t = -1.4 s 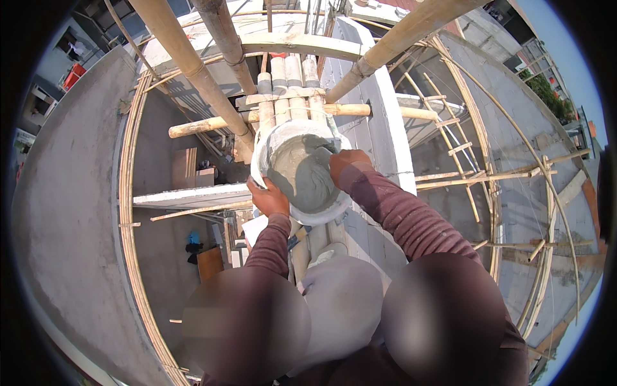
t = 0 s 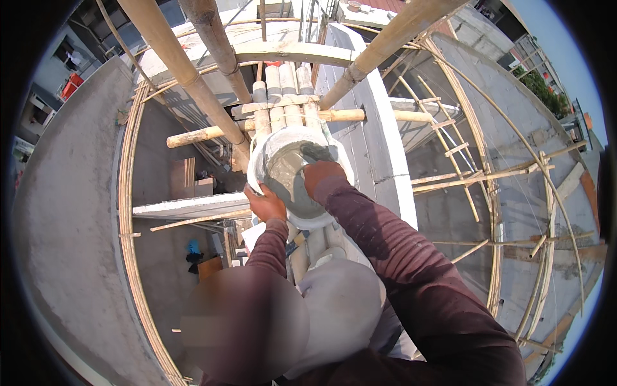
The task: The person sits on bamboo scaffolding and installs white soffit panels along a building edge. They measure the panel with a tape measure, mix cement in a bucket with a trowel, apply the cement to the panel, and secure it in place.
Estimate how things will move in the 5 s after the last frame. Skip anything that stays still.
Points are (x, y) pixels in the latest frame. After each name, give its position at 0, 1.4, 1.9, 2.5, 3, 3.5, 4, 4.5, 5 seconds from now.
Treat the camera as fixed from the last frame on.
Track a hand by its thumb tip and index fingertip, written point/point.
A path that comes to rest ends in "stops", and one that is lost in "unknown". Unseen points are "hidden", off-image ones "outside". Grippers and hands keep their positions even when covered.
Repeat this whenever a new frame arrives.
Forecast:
metal trowel with pale handle: (305, 168) (301, 188) (304, 180) (298, 193) (299, 189) (300, 185) (297, 183) (316, 167) (300, 179)
right hand: (309, 186)/(309, 183) (310, 201)/(312, 199) (312, 198)/(312, 194) (313, 196)/(311, 191) (315, 195)/(313, 192) (311, 202)/(309, 196) (313, 196)/(314, 194) (318, 183)/(319, 178) (315, 191)/(314, 189)

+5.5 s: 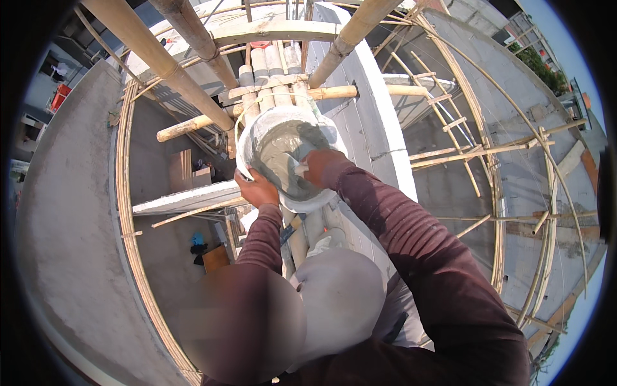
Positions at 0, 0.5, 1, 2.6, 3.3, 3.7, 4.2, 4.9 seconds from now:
metal trowel with pale handle: (300, 162) (299, 173) (302, 167) (303, 145) (278, 169) (313, 161) (301, 160) (300, 144)
right hand: (311, 171)/(310, 167) (312, 178)/(311, 170) (314, 181)/(314, 173) (320, 155)/(318, 151) (296, 183)/(296, 182) (325, 174)/(324, 170) (316, 170)/(312, 164) (314, 155)/(317, 149)

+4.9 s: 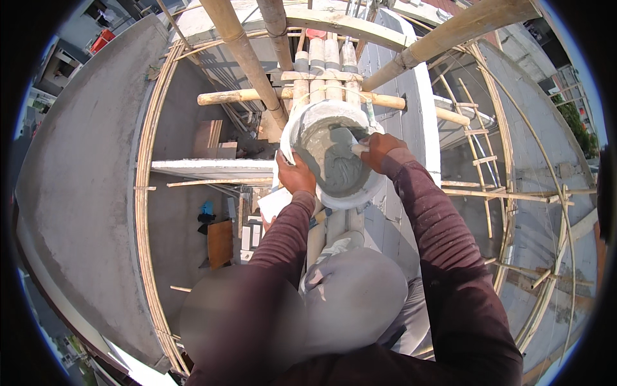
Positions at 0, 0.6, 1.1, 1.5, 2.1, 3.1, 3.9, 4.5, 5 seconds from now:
metal trowel with pale handle: (348, 141) (349, 160) (340, 168) (346, 155) (348, 142) (354, 149) (380, 187) (469, 308) (421, 357)
left hand: (293, 151)/(281, 150) (295, 148)/(284, 147) (292, 149)/(282, 149) (292, 148)/(282, 147) (290, 149)/(277, 149) (295, 145)/(265, 143) outside (368, 14)/outside (447, 235)/(449, 215)
right hand: (360, 155)/(362, 150) (355, 180)/(354, 178) (357, 178)/(358, 174) (353, 175)/(356, 171) (354, 168)/(354, 163) (353, 173)/(355, 169) (398, 221)/(397, 211) (457, 342)/(453, 333) (397, 373)/(395, 370)

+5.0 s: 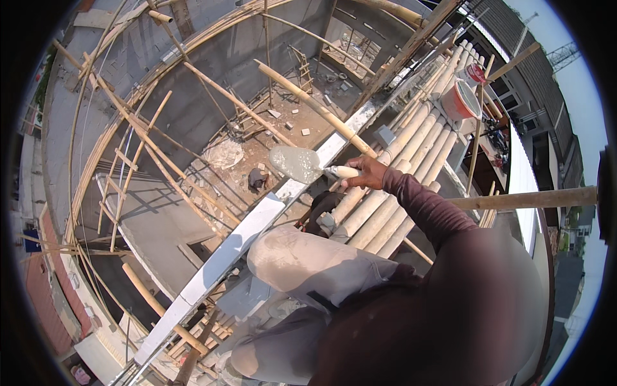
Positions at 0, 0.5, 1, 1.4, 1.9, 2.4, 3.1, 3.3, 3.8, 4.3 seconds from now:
metal trowel with pale handle: (307, 166) (331, 149) (321, 167) (295, 196) (292, 211) (299, 188) (310, 171) (316, 172) (320, 171) (310, 164)
white angle-cut concrete block: hidden hidden (288, 229) (288, 229) (288, 229) (288, 229) (288, 229) (288, 229) (284, 236) (257, 265)
left hand: (208, 301)/(198, 307) (204, 284)/(194, 289) (200, 298)/(190, 303) (200, 305)/(191, 309) (200, 312)/(190, 316) (207, 369)/(198, 375) (301, 254)/(276, 237) (313, 239)/(284, 223) (306, 243)/(289, 230) (287, 277)/(270, 262)
right hand: (343, 185)/(342, 177) (328, 166)/(330, 170) (318, 174)/(312, 183) (299, 201)/(299, 207) (294, 219)/(294, 222) (310, 205)/(311, 212) (325, 195)/(325, 198) (331, 196)/(331, 199) (332, 197)/(334, 199) (326, 184)/(329, 187)

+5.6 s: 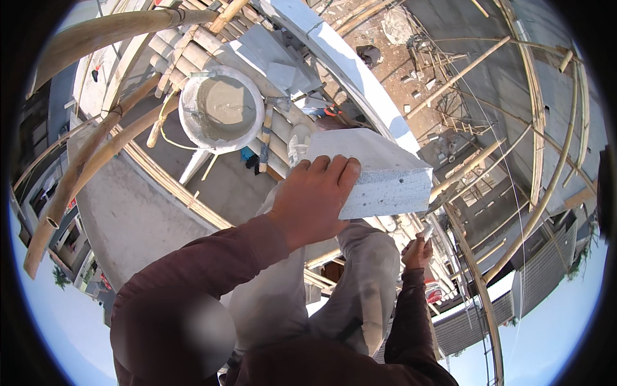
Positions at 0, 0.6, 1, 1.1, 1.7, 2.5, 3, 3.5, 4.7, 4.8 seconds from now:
metal trowel with pale handle: (424, 230) (423, 204) (340, 134) (306, 120) (236, 109) (261, 117) (343, 144) (420, 200) (410, 152) (409, 151)
white angle-cut concrete block: (371, 174) (328, 269) (274, 235) (267, 235) (254, 223) (273, 200) (283, 191) (303, 189) (228, 153) (229, 150)
left hand: (343, 214)/(350, 166) (299, 245)/(271, 217) (291, 229)/(263, 212) (289, 230)/(261, 212) (295, 241)/(266, 222) (270, 227)/(245, 203) (263, 219)/(236, 194) (254, 214)/(234, 191) (171, 196)/(145, 175) (172, 196)/(143, 175)
right hand: (421, 232)/(417, 237) (420, 239)/(421, 237) (371, 176)/(382, 161) (347, 156)/(356, 139) (244, 109)/(249, 103) (304, 126)/(303, 108) (390, 182)/(387, 159) (441, 234)/(442, 220) (413, 178)/(419, 170) (413, 178)/(419, 170)

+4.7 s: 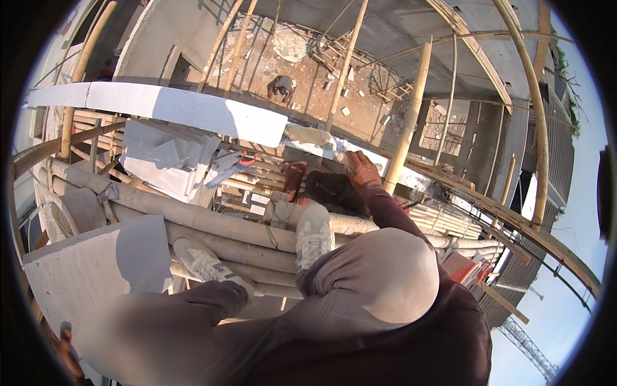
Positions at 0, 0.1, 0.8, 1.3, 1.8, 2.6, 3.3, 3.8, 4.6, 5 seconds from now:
metal trowel with pale handle: (318, 140) (317, 140) (369, 165) (379, 165) (267, 75) (127, 113) (34, 183) (349, 140) (265, 139) (360, 124)
white angle-cut concrete block: (101, 275) (101, 271) hidden hidden (100, 292) (95, 320) (94, 303) (104, 290) (143, 229) hidden
right hand: (347, 170)/(348, 153) (349, 170)/(350, 154) (394, 195)/(395, 183) (394, 198)/(397, 187) (320, 138)/(311, 111) (65, 222)/(68, 218) (54, 141)/(81, 138) (407, 165)/(399, 167) (250, 137)/(263, 140) (389, 159)/(379, 175)

